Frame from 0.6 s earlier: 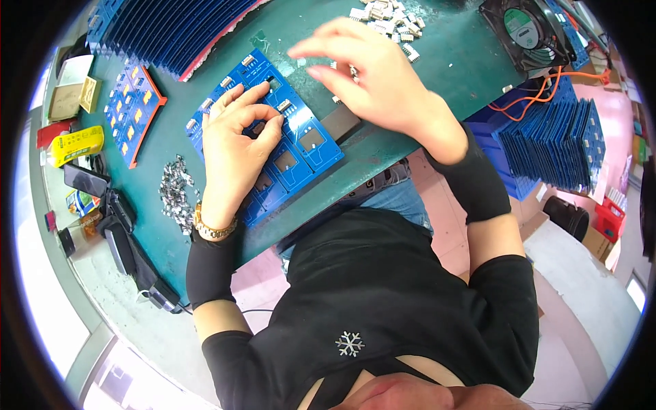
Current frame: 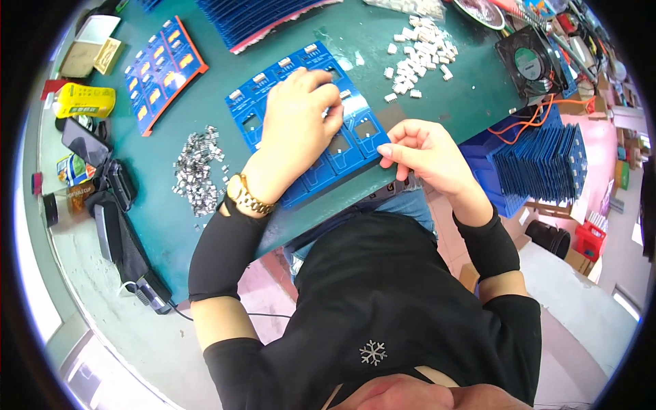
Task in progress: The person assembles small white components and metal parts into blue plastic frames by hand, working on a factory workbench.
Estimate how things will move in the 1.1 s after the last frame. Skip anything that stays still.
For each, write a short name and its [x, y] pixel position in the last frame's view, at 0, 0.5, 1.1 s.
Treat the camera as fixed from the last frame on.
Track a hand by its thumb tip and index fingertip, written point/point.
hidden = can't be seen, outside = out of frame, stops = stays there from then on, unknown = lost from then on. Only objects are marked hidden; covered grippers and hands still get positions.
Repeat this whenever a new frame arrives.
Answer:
blue circuit board panel with white connectors: [306, 121] [325, 111] [282, 17]
left hand: [337, 106]/[335, 101] [262, 51]/[249, 45] [45, 135]/[52, 128]
right hand: [381, 149]/[381, 148] [406, 133]/[399, 129] [461, 45]/[444, 36]

